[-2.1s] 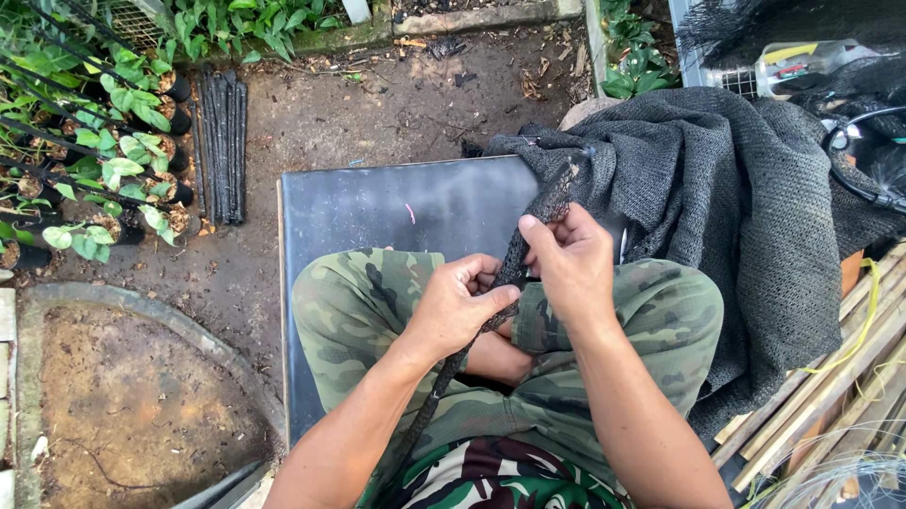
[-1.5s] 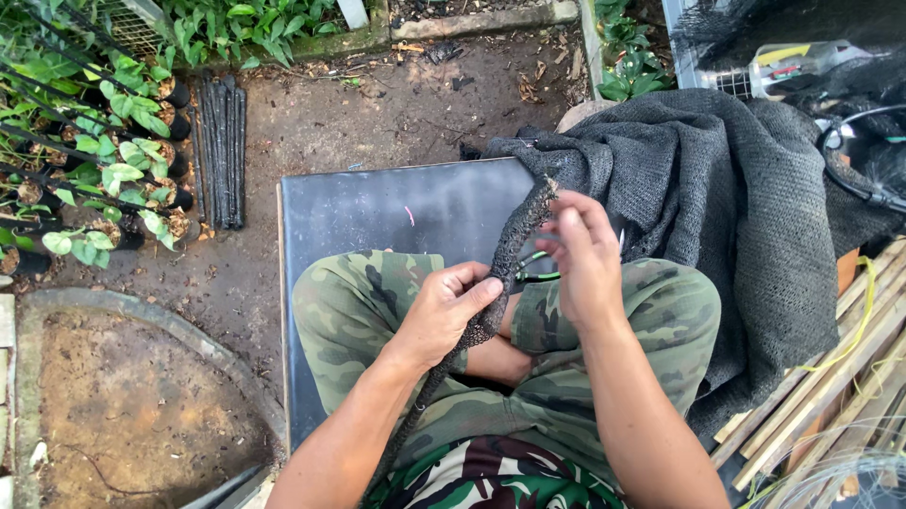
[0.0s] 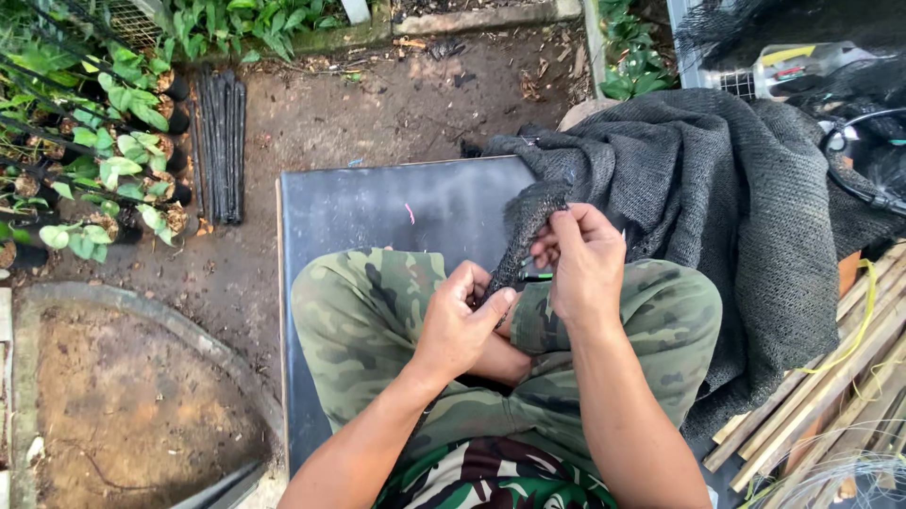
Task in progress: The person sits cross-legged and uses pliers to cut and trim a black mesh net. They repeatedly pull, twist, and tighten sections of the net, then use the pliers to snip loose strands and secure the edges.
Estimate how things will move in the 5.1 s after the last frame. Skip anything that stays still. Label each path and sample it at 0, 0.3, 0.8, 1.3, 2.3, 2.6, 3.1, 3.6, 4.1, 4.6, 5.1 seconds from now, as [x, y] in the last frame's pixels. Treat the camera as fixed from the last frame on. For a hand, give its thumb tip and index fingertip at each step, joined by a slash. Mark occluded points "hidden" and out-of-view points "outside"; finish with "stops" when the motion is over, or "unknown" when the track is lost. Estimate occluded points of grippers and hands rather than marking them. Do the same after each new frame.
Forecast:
stick wrapped in black mesh net: [481, 308] [481, 307] [485, 304] [483, 305] [453, 327] [455, 322] [429, 237] [403, 259] [410, 279] [416, 301] [409, 291]
left hand: [510, 292]/[493, 295] [509, 291]/[493, 294] [513, 297]/[496, 298] [513, 297]/[503, 249] [512, 225]/[514, 239] [517, 211]/[528, 231] outside/[460, 36] outside/[239, 25] [212, 118]/[257, 131] [237, 155]/[286, 177] [190, 178]/[248, 199]
right hand: [556, 211]/[547, 218] [548, 221]/[543, 213] [565, 204]/[563, 215] [541, 217]/[553, 207] [515, 213]/[527, 174] [543, 194]/[533, 188] [454, 270]/[420, 269] [446, 296]/[437, 323] [442, 319]/[460, 314] [439, 333]/[457, 356] [429, 308]/[451, 311]

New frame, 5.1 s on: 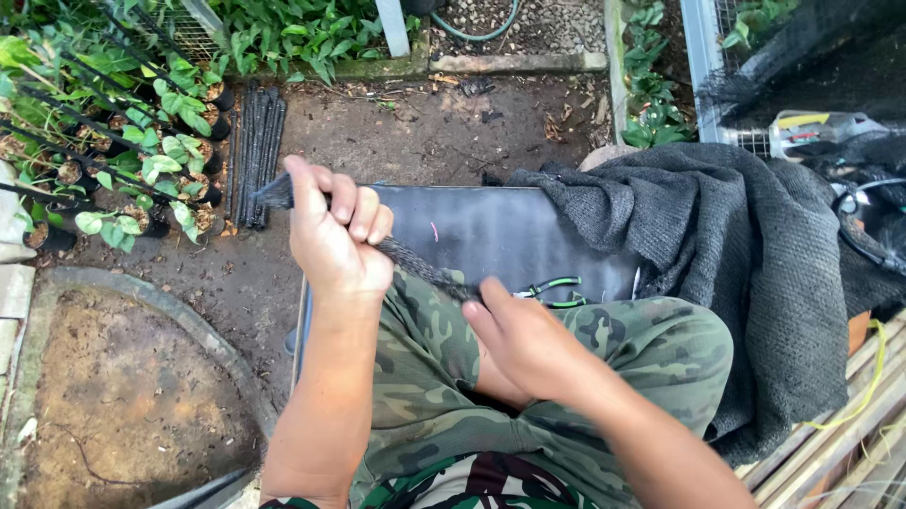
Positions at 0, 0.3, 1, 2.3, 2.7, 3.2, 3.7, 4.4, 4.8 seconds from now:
stick wrapped in black mesh net: [453, 287] [460, 277] [512, 206] [521, 331] [508, 335] [498, 348] [503, 333] [514, 347] [506, 361]
left hand: [277, 158]/[322, 184] [285, 170]/[331, 201] [403, 216]/[458, 205] [498, 352]/[496, 379] [497, 347]/[493, 366] [489, 364]/[480, 384] [491, 341]/[495, 364] [502, 357]/[503, 373] [492, 361]/[488, 389]
right hand: [468, 306]/[486, 313] [470, 300]/[502, 293] [523, 244]/[527, 258] [570, 240]/[549, 291] [557, 251]/[542, 298] [553, 260]/[535, 309] [544, 287]/[505, 312] [588, 239]/[561, 298] [577, 249]/[552, 308]

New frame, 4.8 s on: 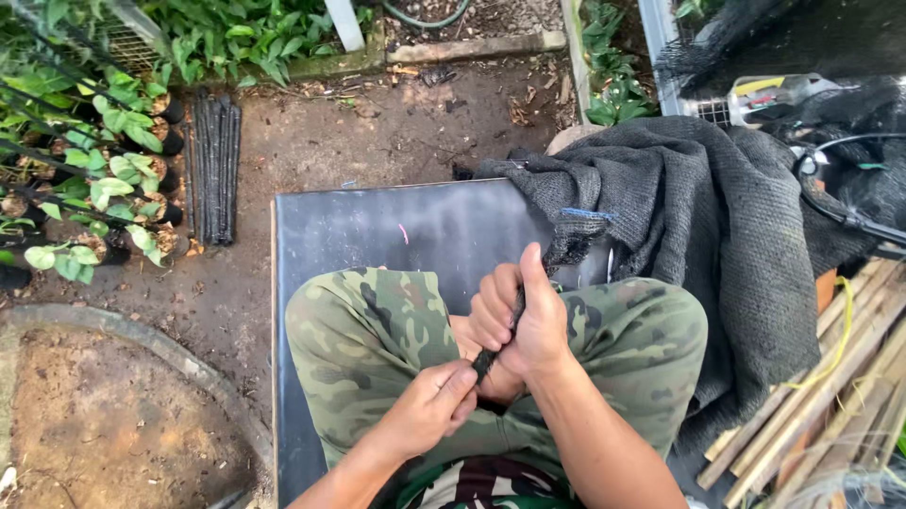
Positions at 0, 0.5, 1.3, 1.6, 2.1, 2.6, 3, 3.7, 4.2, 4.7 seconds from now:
stick wrapped in black mesh net: [483, 362] [465, 349] [465, 355] [469, 353] [472, 349] [444, 355] [472, 372] [482, 346] [487, 350] [487, 342]
left hand: [470, 362]/[470, 390] [465, 374]/[464, 373] [463, 364]/[463, 360] [470, 365]/[463, 373] [475, 354]/[484, 367] [459, 334]/[470, 343] [452, 353]/[481, 375] [482, 328]/[488, 360] [495, 332]/[495, 369] [488, 337]/[491, 362]
right hand: [541, 242]/[522, 305] [528, 244]/[518, 300] [521, 252]/[510, 307] [538, 246]/[523, 300] [528, 251]/[518, 304] [555, 252]/[510, 262] [578, 221]/[552, 273] [603, 191]/[578, 248] [598, 192]/[572, 254] [563, 211]/[546, 268]

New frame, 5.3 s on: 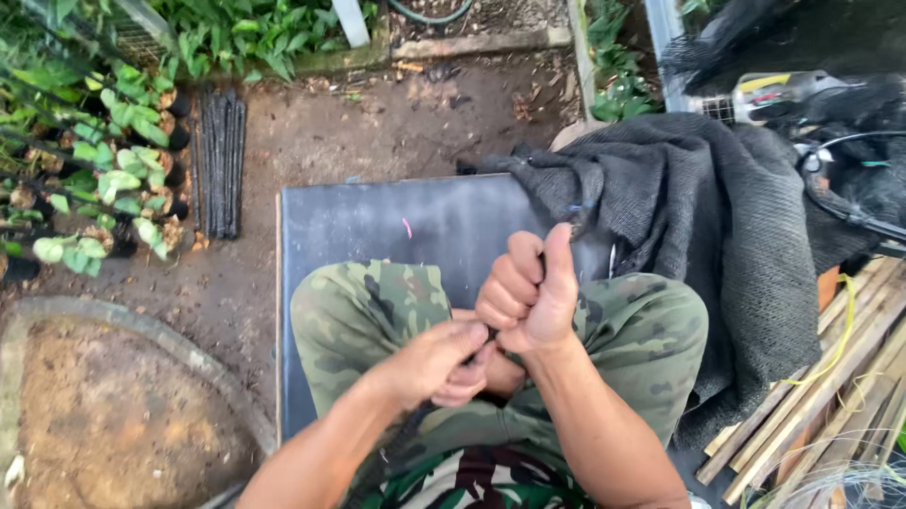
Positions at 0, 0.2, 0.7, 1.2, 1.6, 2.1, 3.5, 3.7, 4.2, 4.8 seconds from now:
stick wrapped in black mesh net: [478, 346] [470, 326] [457, 358] [398, 298] [379, 223] [383, 284] [435, 316] [420, 335] [421, 365] [428, 357]
left hand: [477, 317]/[481, 352] [475, 323]/[471, 335] [475, 334]/[474, 364] [416, 227]/[421, 258] [303, 68]/[340, 111] [265, 172]/[323, 201] [470, 292]/[454, 267] [455, 308]/[451, 301] [466, 343]/[460, 353] [472, 334]/[471, 317]
right hand: [552, 219]/[532, 275] [543, 216]/[526, 270] [527, 232]/[515, 288] [507, 220]/[463, 229] [404, 237]/[397, 283] [417, 283]/[420, 332] [505, 209]/[488, 262] [489, 232]/[485, 283] [504, 256]/[498, 305] [512, 256]/[497, 304]

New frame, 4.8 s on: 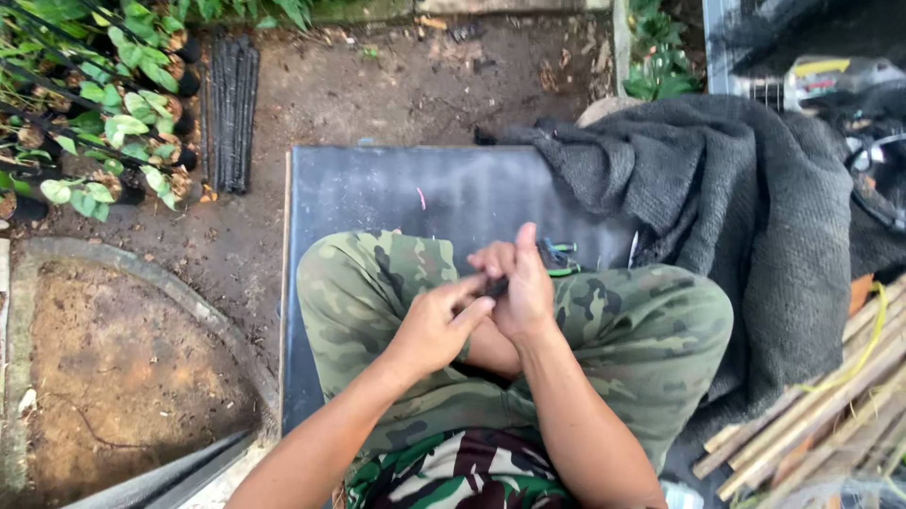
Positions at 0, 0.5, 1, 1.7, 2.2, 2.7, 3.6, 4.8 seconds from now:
stick wrapped in black mesh net: [439, 325] [421, 339] [441, 295] [464, 309] [425, 319] [411, 311] [406, 314] [474, 325]
coil of thin silver wire: [856, 488] [856, 488] [856, 488] [856, 488] [856, 488] [856, 488] outside outside
left hand: [486, 305]/[486, 288] [497, 295]/[490, 284] [480, 297]/[480, 295] [455, 312]/[454, 312] [436, 311]/[433, 311] [411, 310]/[406, 311] [415, 290]/[411, 288] [522, 311]/[525, 301]
right hand: [535, 226]/[514, 275] [555, 237]/[515, 252] [493, 288]/[490, 282] [508, 316]/[509, 291] [794, 277]/[796, 275] [877, 242]/outside outside [538, 309]/[530, 293]

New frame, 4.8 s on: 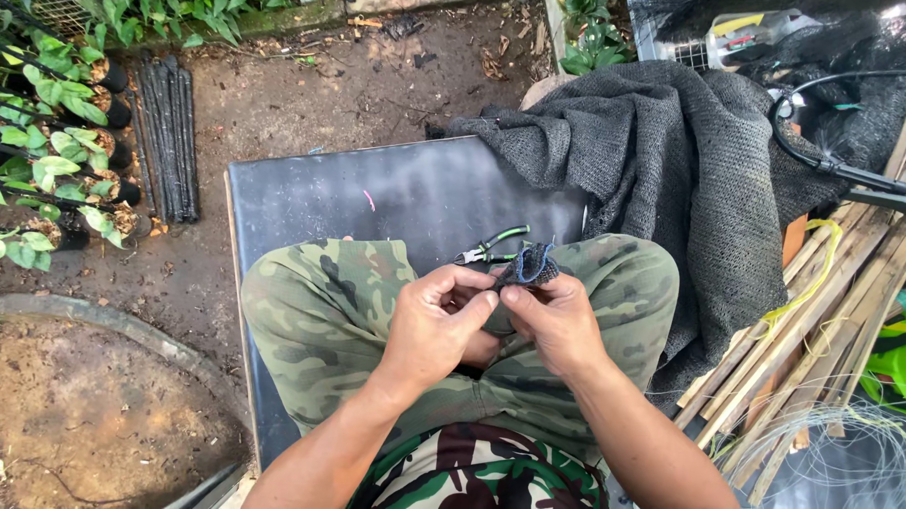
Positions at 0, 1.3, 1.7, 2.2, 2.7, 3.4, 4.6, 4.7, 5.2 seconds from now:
stick wrapped in black mesh net: [446, 318] [444, 323] [442, 326] [396, 366] [442, 331] [450, 315] [424, 309] [423, 309] [446, 299]
green and black pliers: [491, 249] [491, 249] [491, 249] [491, 249] [491, 249] [491, 249] [484, 235] [495, 205] [514, 358]
coil of thin silver wire: [818, 455] [826, 451] [826, 448] [822, 446] [816, 448] [813, 450] [812, 446] [814, 443] [796, 465]
left hand: [492, 298]/[493, 287] [493, 302]/[496, 289] [496, 302]/[498, 290] [489, 296]/[487, 279] [483, 288]/[481, 275] [475, 286]/[476, 289] [454, 287]/[456, 290] [453, 288]/[454, 287] [470, 275]/[464, 273]
right hand: [509, 294]/[499, 279] [504, 301]/[498, 301] [504, 299]/[500, 294] [494, 298]/[498, 281] [497, 299]/[498, 296] [489, 295]/[492, 295] [492, 240]/[494, 221] [494, 216]/[505, 201] [505, 363]/[490, 365]

